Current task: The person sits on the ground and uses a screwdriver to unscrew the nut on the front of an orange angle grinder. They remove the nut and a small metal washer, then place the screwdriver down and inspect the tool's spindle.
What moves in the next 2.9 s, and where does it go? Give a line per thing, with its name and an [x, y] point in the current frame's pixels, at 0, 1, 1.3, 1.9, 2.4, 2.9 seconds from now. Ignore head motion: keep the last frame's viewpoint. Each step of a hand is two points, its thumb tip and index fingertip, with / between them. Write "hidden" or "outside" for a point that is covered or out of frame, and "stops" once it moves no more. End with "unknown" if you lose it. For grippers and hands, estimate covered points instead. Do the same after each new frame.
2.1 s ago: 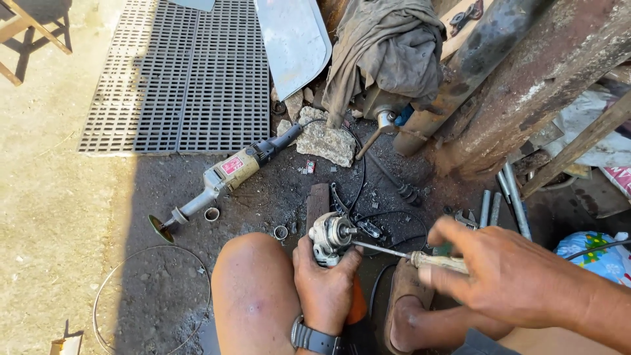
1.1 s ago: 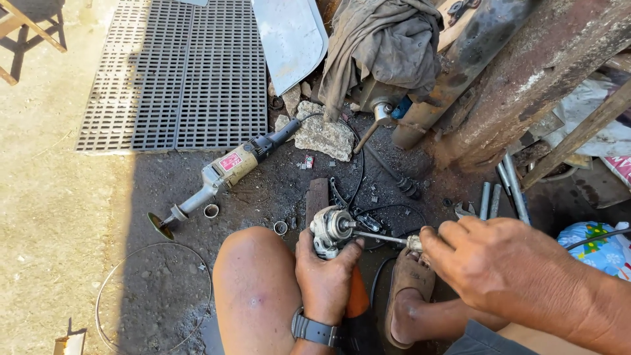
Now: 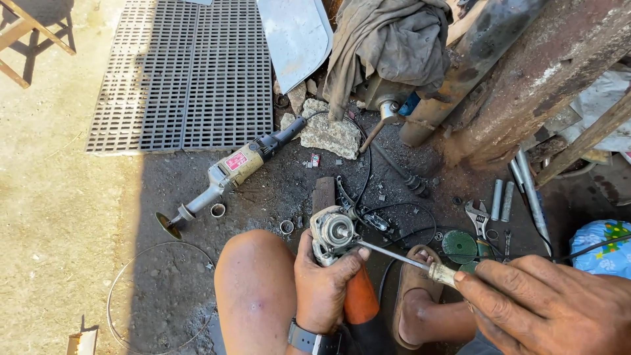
orange angle grinder: [355, 284] [358, 286] [359, 285] [363, 281] [372, 258] [380, 255]
screwdriver with grimy pale handle: [436, 272] [427, 274] [441, 269] [450, 240] [399, 216] [421, 222]
left hand: [366, 250]/[338, 225] [366, 248]/[336, 222] [366, 250]/[341, 225] [371, 250]/[345, 224] [394, 253]/[355, 219] [404, 246]/[370, 215]
right hand: [472, 312]/[459, 277] [451, 306]/[441, 271] [472, 293]/[456, 259] [466, 263]/[449, 238] [381, 240]/[381, 234] [402, 228]/[397, 230]

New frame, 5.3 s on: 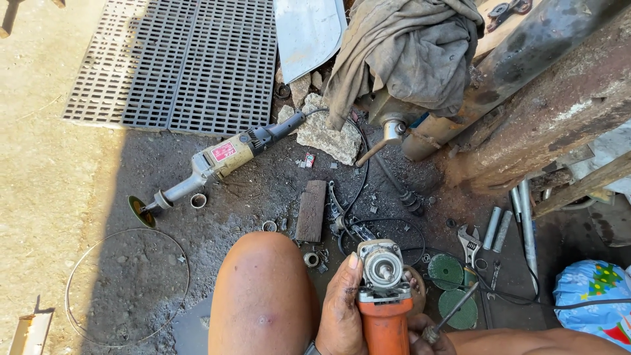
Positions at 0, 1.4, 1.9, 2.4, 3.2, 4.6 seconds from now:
orange angle grinder: [385, 318] [338, 311] [340, 312] [339, 313] [349, 324] [352, 339]
screwdriver with grimy pale handle: [435, 330] [500, 324] [497, 324] [495, 321] [498, 309] [412, 257]
left hand: [354, 257]/[389, 245] [303, 259]/[321, 251] [306, 256]/[331, 251] [307, 256]/[334, 249] [321, 270]/[349, 255] [338, 289]/[347, 267]
right hand: [412, 335]/[403, 325] [441, 326]/[439, 302] [435, 328]/[437, 302] [435, 319]/[435, 302] [452, 318]/[445, 306] [379, 273]/[373, 264]

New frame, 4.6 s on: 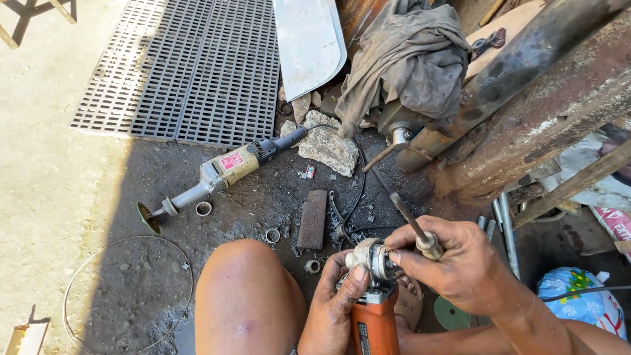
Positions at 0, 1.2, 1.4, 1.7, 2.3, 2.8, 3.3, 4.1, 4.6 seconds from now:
orange angle grinder: [375, 316] [376, 317] [376, 318] [378, 318] [379, 320] [374, 322] [373, 335] [374, 330] [373, 338]
screwdriver with grimy pale handle: [425, 240] [395, 245] [397, 241] [399, 232] [404, 233] [419, 230] [434, 264] [474, 301] [487, 309]
left hand: [361, 271]/[365, 255] [369, 273]/[365, 257] [370, 274]/[365, 259] [373, 274]/[369, 259] [374, 275]/[371, 261] [362, 276]/[371, 255] [349, 284]/[375, 263] [354, 282]/[372, 258] [377, 300]/[370, 280]
right hand: [397, 255]/[390, 248] [383, 252]/[384, 249] [381, 247]/[388, 244] [390, 251]/[386, 252] [395, 257]/[390, 255] [395, 248]/[386, 256] [447, 298]/[435, 264] [520, 342]/[498, 299] [523, 332]/[495, 286]

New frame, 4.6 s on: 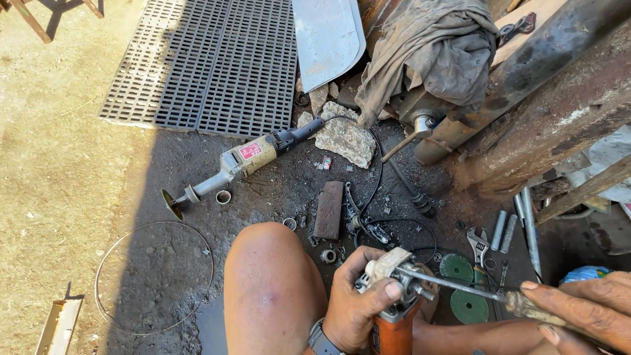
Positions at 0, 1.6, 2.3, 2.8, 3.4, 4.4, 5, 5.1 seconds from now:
orange angle grinder: [394, 323] [389, 325] [387, 324] [390, 326] [385, 329] [384, 332] stops
screwdriver with grimy pale handle: [511, 301] [511, 327] [498, 330] [487, 339] [499, 335] [511, 329] [518, 333] [517, 333]
left hand: [399, 286]/[392, 268] [412, 295]/[388, 268] [410, 293]/[385, 265] [409, 294]/[386, 267] [407, 295]/[385, 268] [409, 299]/[387, 268] [414, 306]/[389, 270] [414, 303]/[389, 268]
right hand: [549, 326]/[520, 279] outside/[536, 323] [532, 349]/[511, 315] [517, 337]/[489, 340] outside/[521, 320] outside/[534, 313] outside/[528, 311] outside/[537, 317]

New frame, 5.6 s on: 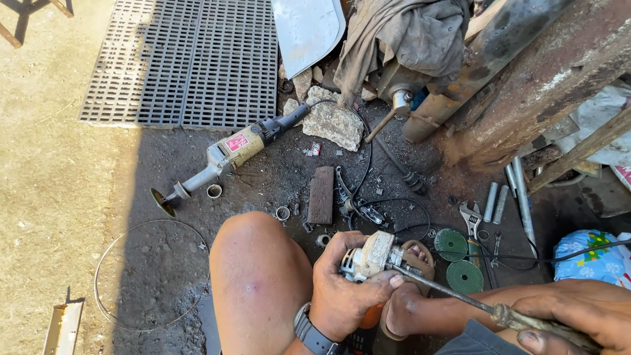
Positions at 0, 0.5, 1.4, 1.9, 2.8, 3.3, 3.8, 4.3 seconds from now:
screwdriver with grimy pale handle: [499, 313] [488, 299] [498, 307] [484, 299] [488, 304] [483, 305] [484, 313] [483, 322]
left hand: [398, 277]/[371, 245] [394, 274]/[369, 246] [397, 277]/[372, 248] [392, 272]/[372, 248] [381, 264]/[373, 251] [377, 260]/[372, 251] [375, 259]/[376, 257] [371, 255]/[374, 261]
right hand: [522, 331]/[492, 301] [516, 337]/[501, 294] [537, 337]/[513, 292] [523, 341]/[514, 299] [527, 340]/[499, 292] [520, 341]/[492, 303] [510, 323]/[488, 307] [510, 325]/[491, 312]

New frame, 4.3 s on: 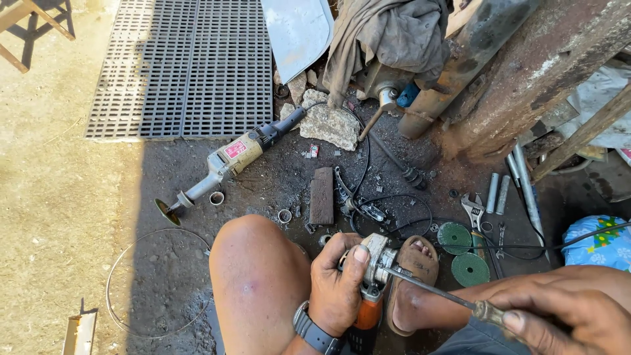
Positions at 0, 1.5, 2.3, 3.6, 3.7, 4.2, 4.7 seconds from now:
screwdriver with grimy pale handle: [480, 310] [477, 297] [465, 301] [467, 308] [465, 303] [453, 304] [468, 302]
left hand: [362, 248]/[367, 254] [348, 238]/[352, 256] [349, 239]/[354, 256] [361, 246]/[363, 253] [360, 244]/[360, 255] [356, 241]/[357, 253] [361, 247]/[362, 255]
right hand: [507, 310]/[488, 299] [516, 324]/[503, 286] [504, 322]/[488, 285] [491, 338]/[485, 290] [499, 347]/[491, 292] [476, 335]/[473, 296] [491, 325]/[482, 300]

